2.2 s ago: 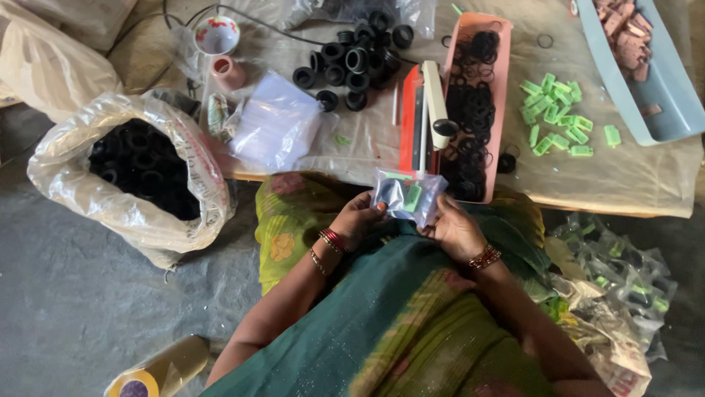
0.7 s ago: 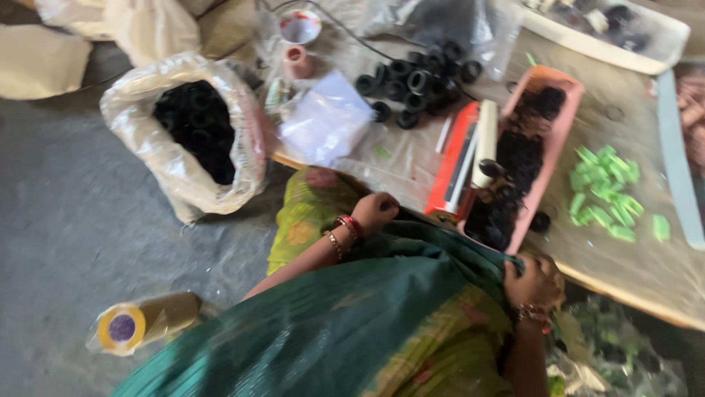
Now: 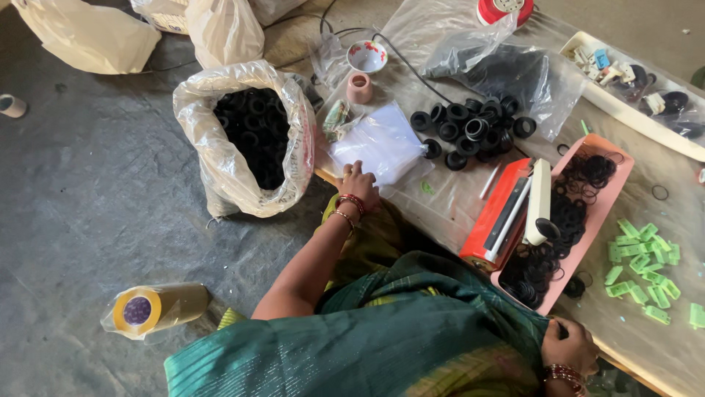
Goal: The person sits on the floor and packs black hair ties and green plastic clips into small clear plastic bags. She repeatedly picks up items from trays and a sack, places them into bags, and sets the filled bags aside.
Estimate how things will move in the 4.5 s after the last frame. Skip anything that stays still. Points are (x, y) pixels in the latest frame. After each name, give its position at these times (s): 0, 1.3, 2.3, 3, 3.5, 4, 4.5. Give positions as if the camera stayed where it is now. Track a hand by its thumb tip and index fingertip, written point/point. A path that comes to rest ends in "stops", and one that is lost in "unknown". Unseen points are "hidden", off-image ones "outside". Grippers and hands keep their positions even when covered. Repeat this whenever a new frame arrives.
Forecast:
small clear plastic bag: hidden hidden (489, 242) (479, 262) (487, 275) (498, 282) (517, 262)
left hand: (376, 190)/(374, 182) (403, 172)/(405, 174) (461, 240)/(466, 236) (442, 248)/(444, 236) (456, 251)/(457, 234) (468, 255)/(459, 229) (514, 332)/(515, 286)
right hand: (552, 319)/(559, 318) (552, 321)/(557, 319) (515, 289)/(517, 244) (535, 293)/(531, 283) (539, 302)/(536, 299) (551, 304)/(546, 288) (517, 287)/(520, 302)

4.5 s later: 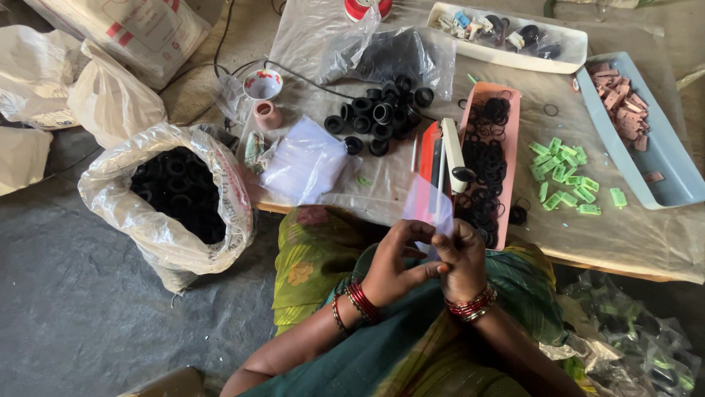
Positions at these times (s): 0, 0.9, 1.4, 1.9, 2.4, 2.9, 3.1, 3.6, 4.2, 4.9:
small clear plastic bag: (427, 212) (416, 212) (387, 198) (386, 199) (393, 206) (363, 217) (349, 219) (333, 229) (383, 212) (380, 209)
black rubber grommet: (354, 144) (354, 144) (354, 144) (354, 144) (354, 144) (354, 144) (354, 144) (362, 157) (392, 226) (400, 220)
left hand: (443, 270)/(430, 232) (425, 251)/(421, 229) (403, 229)/(402, 223) (406, 242)/(411, 230) (392, 236)/(400, 222) (355, 222)/(361, 214) (342, 226)/(345, 215) (326, 239)/(330, 223) (373, 234)/(382, 219) (397, 244)/(406, 222)
right hand: (438, 233)/(447, 245) (439, 229)/(434, 239) (423, 229)/(434, 228) (411, 251)/(411, 243) (400, 248)/(408, 242) (385, 217)/(383, 212) (377, 178)/(378, 175) (369, 181)/(363, 169) (413, 243)/(412, 234) (409, 237)/(411, 230)

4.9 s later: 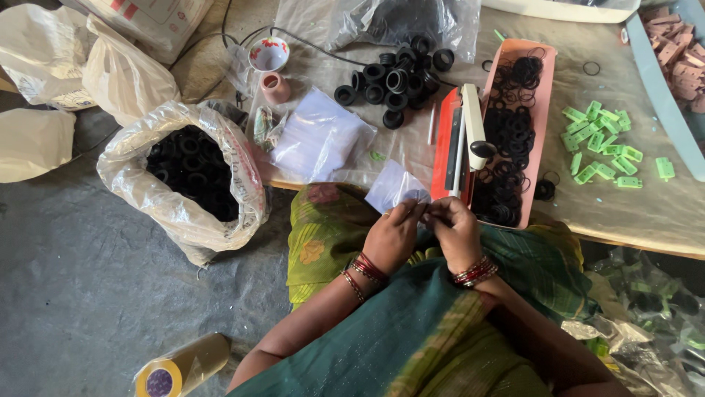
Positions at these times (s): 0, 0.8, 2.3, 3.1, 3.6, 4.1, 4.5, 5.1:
small clear plastic bag: (395, 189) (420, 207) (429, 206) (410, 223) (397, 223) (399, 223) (399, 223) (393, 228)
left hand: (413, 226)/(422, 203) (404, 216)/(415, 200) (414, 199)/(416, 195) (396, 198)/(413, 213) (387, 197)/(399, 208) (385, 197)/(401, 208) (386, 198)/(403, 208) (381, 201)/(394, 209)
right hand: (427, 217)/(430, 209) (435, 204)/(440, 193) (470, 196)/(458, 198) (421, 233)/(421, 212) (477, 226)/(477, 216) (489, 210)/(490, 210) (514, 186)/(514, 183) (493, 161)/(487, 154)

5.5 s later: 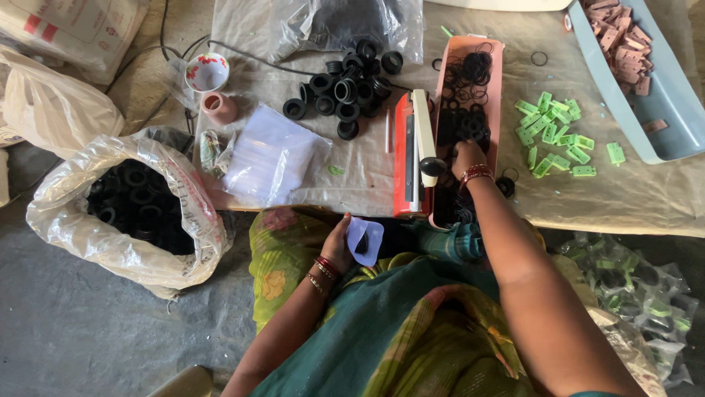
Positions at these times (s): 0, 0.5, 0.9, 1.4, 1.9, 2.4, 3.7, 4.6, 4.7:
small clear plastic bag: (365, 240) (344, 219) (357, 195) (358, 198) (362, 194) (373, 224) (387, 237) (364, 250) (366, 252)
bunch of black hair ties: hidden (461, 167) (475, 164) (470, 192) (466, 225) (461, 261) (385, 241) (360, 252) (362, 255)
left hand: (347, 214)/(363, 223) (337, 199)/(347, 203) (338, 177)/(346, 189) (338, 177)/(343, 191) (344, 174)/(345, 189) (352, 195)/(362, 205) (363, 211)/(387, 222) (352, 228)/(369, 239) (354, 230)/(370, 242)
right hand: (457, 159)/(457, 151) (463, 158)/(462, 156) (492, 150)/(482, 153) (516, 171)/(528, 174) (538, 172)/(538, 177) (464, 243)/(453, 244) (422, 247)/(416, 232) (540, 165)/(547, 163) (537, 159)/(548, 158)

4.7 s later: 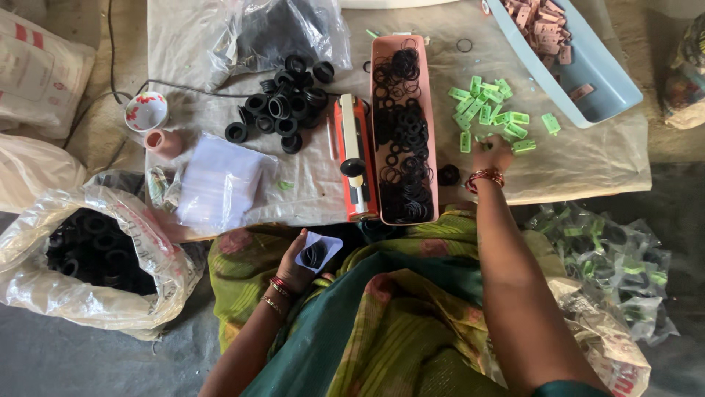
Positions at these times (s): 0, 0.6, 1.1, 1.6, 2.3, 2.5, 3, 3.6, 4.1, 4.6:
small clear plastic bag: (317, 251) (327, 246) (342, 231) (313, 250) (321, 243) (324, 245) (322, 248) (319, 252) (317, 253) (311, 254)
bunch of black hair ties: (314, 255) (321, 251) (340, 236) hidden hidden hidden hidden hidden hidden hidden
green plastic clips: (485, 139) (476, 144) (368, 240) (294, 253) (318, 239) (321, 240) (321, 248) (321, 252) (314, 254) (309, 257)
left hand: (302, 232)/(322, 242) (309, 229)/(329, 236) (314, 217)/(333, 219) (302, 228)/(311, 234) (308, 242)/(319, 225) (314, 245)/(320, 227) (306, 250)/(317, 228) (311, 252)/(319, 230) (300, 254)/(315, 236) (294, 253)/(314, 234)
right hand: (476, 141)/(485, 140) (473, 149)/(481, 141) (383, 245)/(383, 236) (300, 261)/(307, 248) (322, 274)/(323, 249) (327, 279)/(327, 255) (330, 279)/(328, 256) (327, 283)/(317, 260) (329, 278)/(323, 245) (320, 278)/(314, 256)

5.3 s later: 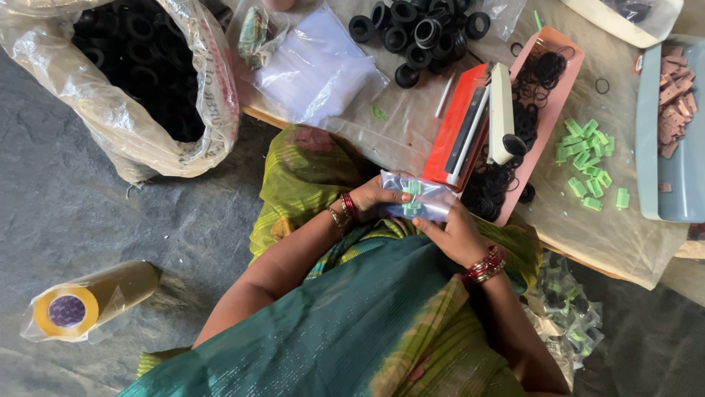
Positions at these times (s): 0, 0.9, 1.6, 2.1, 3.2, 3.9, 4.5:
small clear plastic bag: (416, 197) (423, 192) (443, 142) (446, 141) (439, 138) (435, 134) (431, 182)
black rubber grommet: hidden hidden hidden hidden (427, 140) (423, 135) (419, 177)
green plastic clips: (413, 198) (419, 190) (443, 140) (447, 138) (448, 138) (445, 137) (440, 185)
heat sealer's white lever with black knob: (501, 112) (501, 112) (501, 112) (501, 112) (485, 114) (483, 112) (496, 126)
left hand: (407, 197)/(415, 185) (414, 184)/(419, 179) (436, 142)/(422, 127) (442, 141)/(423, 126) (422, 122)/(421, 131) (429, 135)/(423, 134) (419, 182)/(419, 174)
right hand: (416, 220)/(420, 200) (447, 207)/(447, 183) (470, 157)/(473, 153) (533, 82)/(528, 77) (470, 142)/(484, 128) (469, 138)/(486, 121) (539, 124)/(537, 119)

